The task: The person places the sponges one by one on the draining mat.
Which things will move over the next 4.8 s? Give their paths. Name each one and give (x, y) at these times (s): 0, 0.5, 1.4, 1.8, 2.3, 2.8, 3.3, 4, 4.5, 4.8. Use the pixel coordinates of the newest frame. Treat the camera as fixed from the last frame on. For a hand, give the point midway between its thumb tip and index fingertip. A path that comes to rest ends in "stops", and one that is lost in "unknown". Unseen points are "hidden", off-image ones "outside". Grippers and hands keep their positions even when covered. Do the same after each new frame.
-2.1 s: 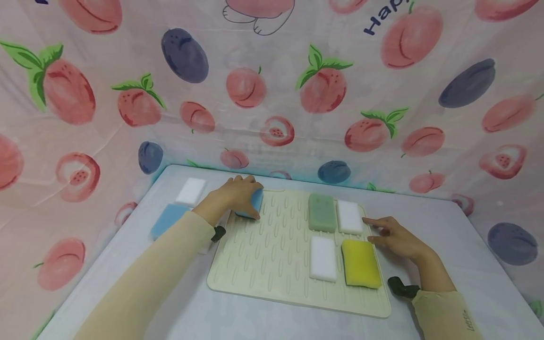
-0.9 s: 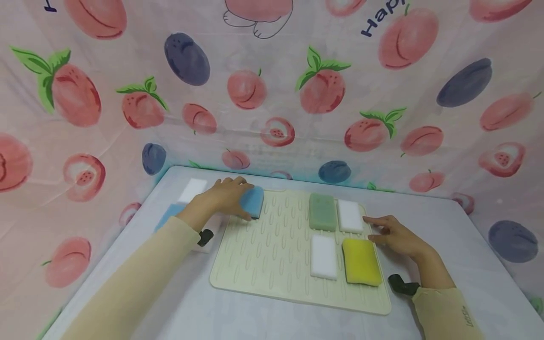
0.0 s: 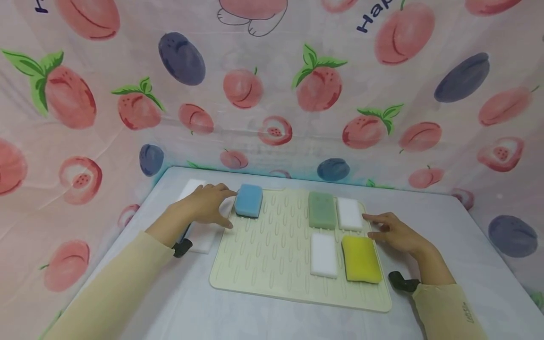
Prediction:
white sponge: (202, 236) (202, 236) (205, 232) (205, 233) (205, 232) (207, 228) (207, 225) (212, 219) (217, 215) (223, 212)
left hand: (236, 210) (227, 219) (217, 234) (217, 235) (216, 234) (219, 230) (219, 227) (224, 221) (229, 216) (235, 213)

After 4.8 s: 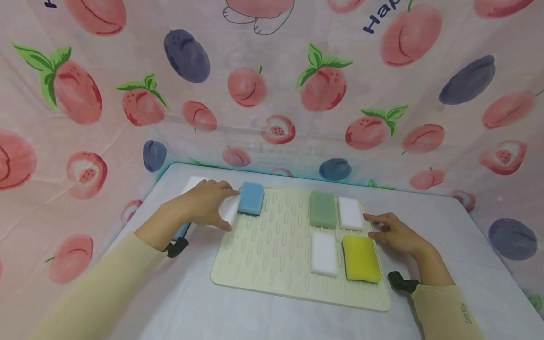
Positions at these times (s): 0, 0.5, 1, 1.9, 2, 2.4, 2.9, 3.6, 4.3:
white sponge: (227, 210) (236, 205) (245, 201) (258, 198) (259, 198) (265, 198) (272, 200) (279, 201) (281, 204)
left hand: (237, 211) (245, 207) (254, 204) (267, 200) (269, 200) (275, 199) (282, 200) (288, 203) (290, 205)

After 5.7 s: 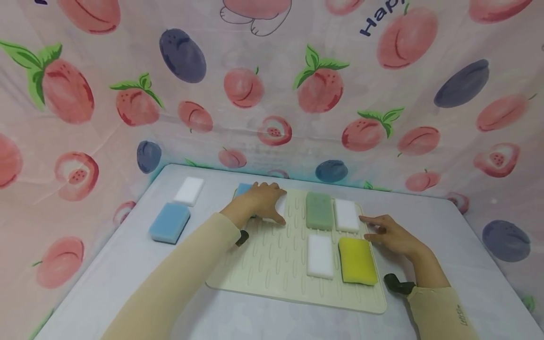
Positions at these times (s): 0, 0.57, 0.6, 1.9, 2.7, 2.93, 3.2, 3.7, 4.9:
white sponge: (189, 191) (189, 191) (189, 191) (189, 191) (189, 191) (189, 191) (189, 191) (189, 191) (201, 187)
left hand: (287, 207) (285, 204) (285, 204) (249, 193) (229, 189) (223, 189) (217, 190) (208, 191) (203, 192)

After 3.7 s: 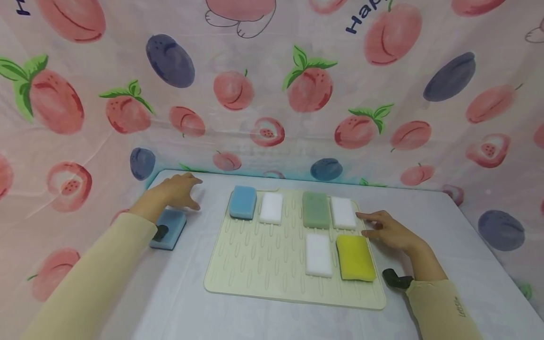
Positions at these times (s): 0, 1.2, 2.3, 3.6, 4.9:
white sponge: (194, 194) (193, 191) (193, 192) (201, 194) (212, 214)
left hand: (203, 195) (198, 196) (199, 196) (211, 198) (221, 217)

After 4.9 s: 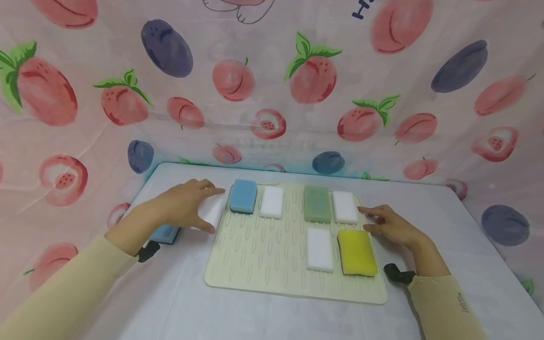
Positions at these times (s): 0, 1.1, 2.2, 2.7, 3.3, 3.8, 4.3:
white sponge: (212, 209) (224, 231) (234, 240) stops
left hand: (221, 211) (235, 230) (246, 241) (248, 242) (247, 242) (238, 238) (226, 231)

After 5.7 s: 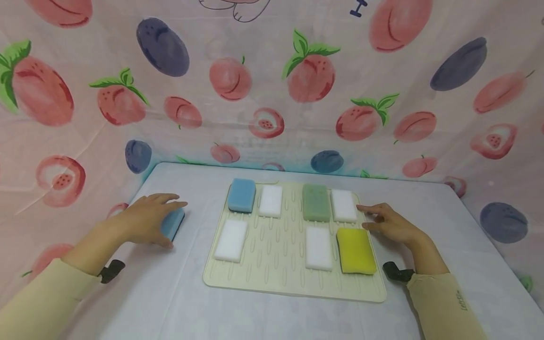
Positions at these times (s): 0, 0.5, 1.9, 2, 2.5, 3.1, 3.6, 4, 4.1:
blue sponge: (171, 224) (170, 223) (173, 224) (173, 224) (180, 225) (190, 226) (198, 228) (205, 231) (207, 231)
left hand: (185, 225) (182, 224) (186, 224) (186, 224) (194, 224) (204, 225) (211, 227) (218, 229) (219, 229)

